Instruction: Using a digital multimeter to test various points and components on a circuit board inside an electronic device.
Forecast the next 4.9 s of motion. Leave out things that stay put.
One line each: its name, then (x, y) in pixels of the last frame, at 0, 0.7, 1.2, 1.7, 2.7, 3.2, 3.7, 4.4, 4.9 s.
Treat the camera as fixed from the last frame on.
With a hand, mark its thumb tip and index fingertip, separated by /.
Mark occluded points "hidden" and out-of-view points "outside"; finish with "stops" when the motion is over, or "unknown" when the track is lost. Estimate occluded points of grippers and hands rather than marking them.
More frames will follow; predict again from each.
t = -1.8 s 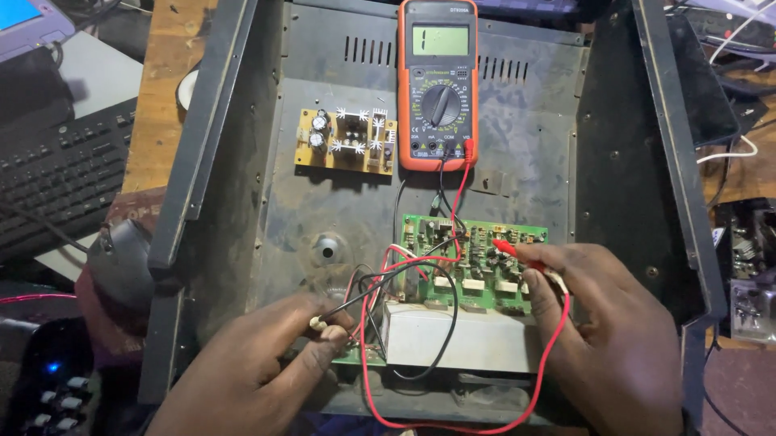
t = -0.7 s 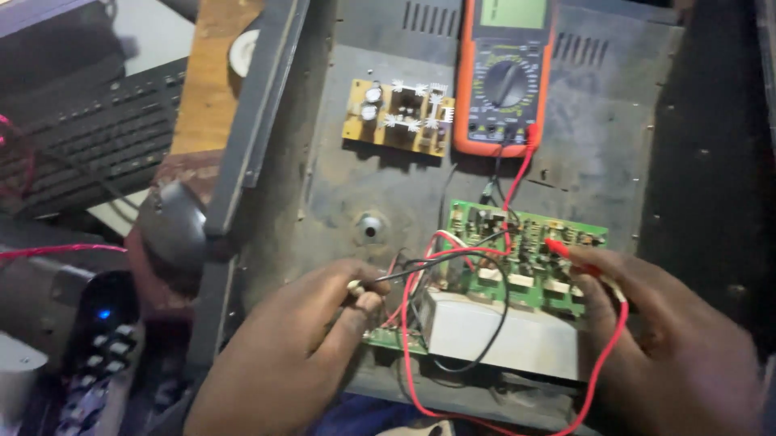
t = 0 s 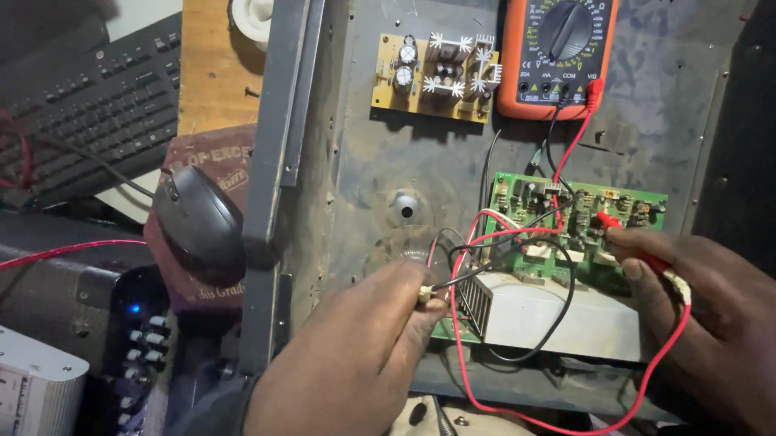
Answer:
red multimeter test probe: (635, 247) (636, 250) (646, 266) (653, 258) (662, 255) (648, 247) (649, 246) (641, 245) (642, 241)
black multimeter test probe: (423, 296) (407, 277) (416, 279) (415, 279) (412, 276) (412, 274) (412, 273) (415, 280) (413, 284)
left hand: (426, 321)/(419, 317) (427, 294)/(409, 313) (435, 301)/(417, 314) (433, 298)/(426, 315) (430, 294)/(409, 317) (432, 294)/(415, 314) (431, 294)/(409, 315) (430, 296)/(416, 314) (426, 304)/(414, 317)
right hand: (629, 269)/(614, 238) (638, 284)/(615, 244) (639, 291)/(621, 243) (642, 285)/(629, 251) (659, 279)/(645, 247) (660, 305)/(638, 229) (661, 291)/(641, 225) (653, 298)/(630, 229) (670, 305)/(623, 227)

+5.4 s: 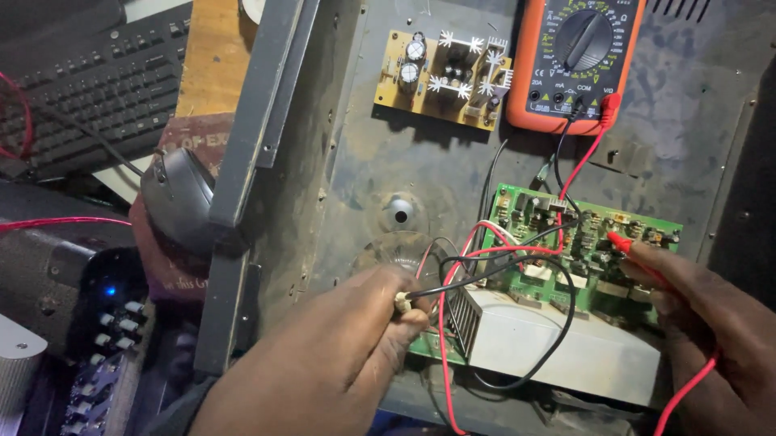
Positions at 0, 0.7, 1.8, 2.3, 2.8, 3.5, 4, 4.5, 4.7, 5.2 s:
left hand: (411, 324)/(409, 325) (421, 319)/(410, 327) (416, 321)/(429, 330) (422, 323)/(420, 331) (419, 324)/(410, 325) (423, 322)/(414, 327) (421, 322)/(413, 332) (421, 323)/(409, 336) (425, 325)/(410, 336) (423, 323)/(418, 332)
right hand: (658, 296)/(633, 246) (662, 338)/(629, 246) (649, 327)/(631, 253) (655, 323)/(628, 252) (651, 311)/(637, 245) (656, 319)/(642, 249) (615, 336)/(629, 254) (649, 320)/(628, 257) (647, 321)/(628, 259) (652, 325)/(636, 253)

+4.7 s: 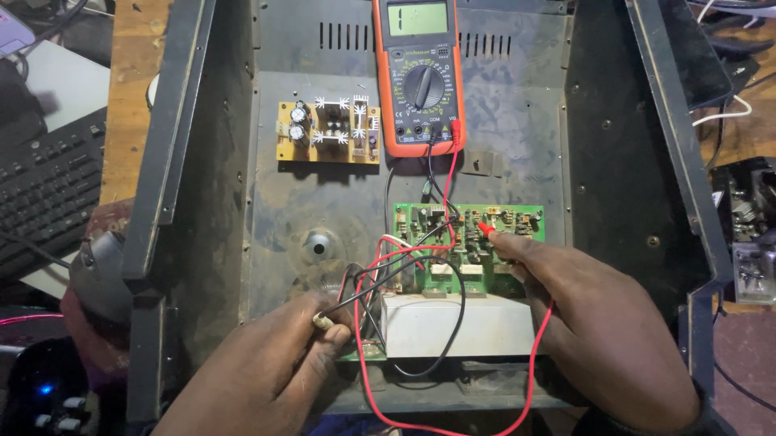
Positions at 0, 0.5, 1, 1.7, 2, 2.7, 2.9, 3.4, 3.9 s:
red multimeter test probe: (504, 243) (507, 247) (509, 248) (504, 249) (505, 252) (587, 272) (636, 306) (585, 268) (551, 272)
left hand: (344, 334)/(337, 349) (342, 332)/(344, 344) (342, 333)/(337, 351) (344, 331)/(337, 353) (344, 334)/(344, 348) (342, 335)/(342, 332) (345, 335)/(346, 332) (340, 333)/(342, 321) (339, 331)/(344, 322)
right hand: (516, 284)/(495, 240) (520, 287)/(498, 234) (517, 284)/(496, 236) (513, 285)/(489, 243) (511, 282)/(494, 243) (585, 283)/(572, 264) (630, 305)/(632, 297) (587, 291)/(567, 258) (563, 291)/(552, 265)

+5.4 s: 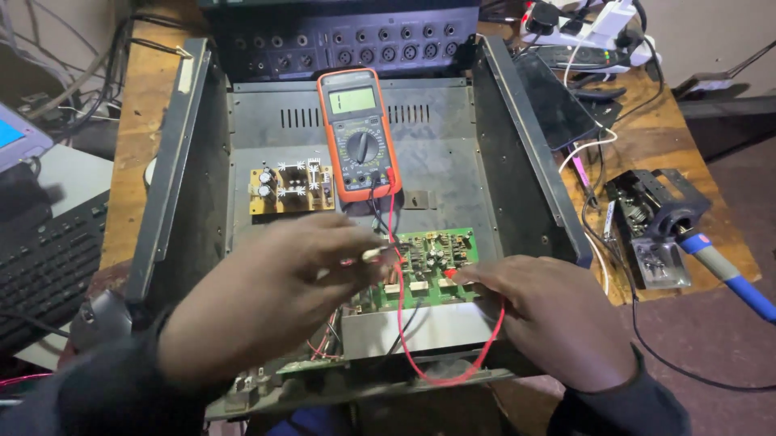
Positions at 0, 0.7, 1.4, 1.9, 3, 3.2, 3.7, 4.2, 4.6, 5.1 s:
red multimeter test probe: (466, 281) (469, 245) (451, 256) stops
black multimeter test probe: (354, 259) (409, 211) stops
left hand: (386, 272)/(398, 267) (397, 223)/(419, 228) (394, 220)/(433, 231) (408, 220)/(432, 231) (409, 219)/(434, 232) (400, 226)/(433, 233) (421, 220)/(433, 233) (414, 221)/(432, 235) (409, 221)/(431, 235) (401, 222)/(432, 236)
right hand: (485, 293)/(454, 275) (481, 265)/(467, 242) (446, 268)/(439, 256) (449, 270)/(431, 252) (447, 275)/(430, 253) (444, 275)/(429, 256) (451, 265)/(439, 251) stops

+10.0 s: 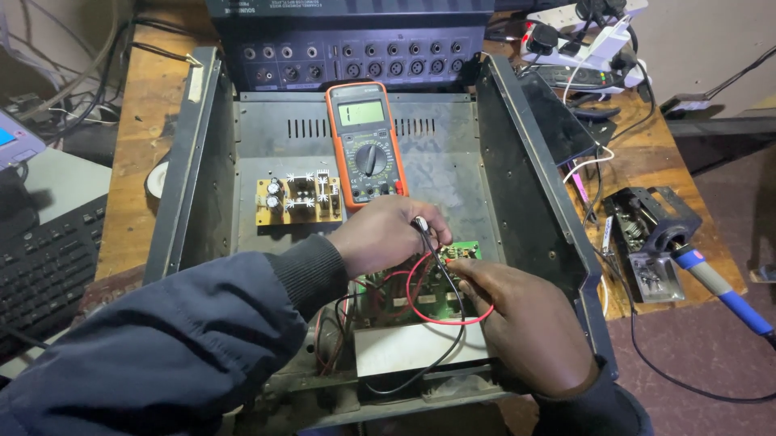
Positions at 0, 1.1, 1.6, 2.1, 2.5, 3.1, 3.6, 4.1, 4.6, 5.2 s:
left hand: (429, 237)/(446, 249) (408, 232)/(444, 247) (419, 232)/(446, 248) (414, 231)/(445, 249) (416, 231)/(445, 251) (417, 229)/(445, 249) (416, 231)/(446, 249) (420, 233)/(448, 248) stops

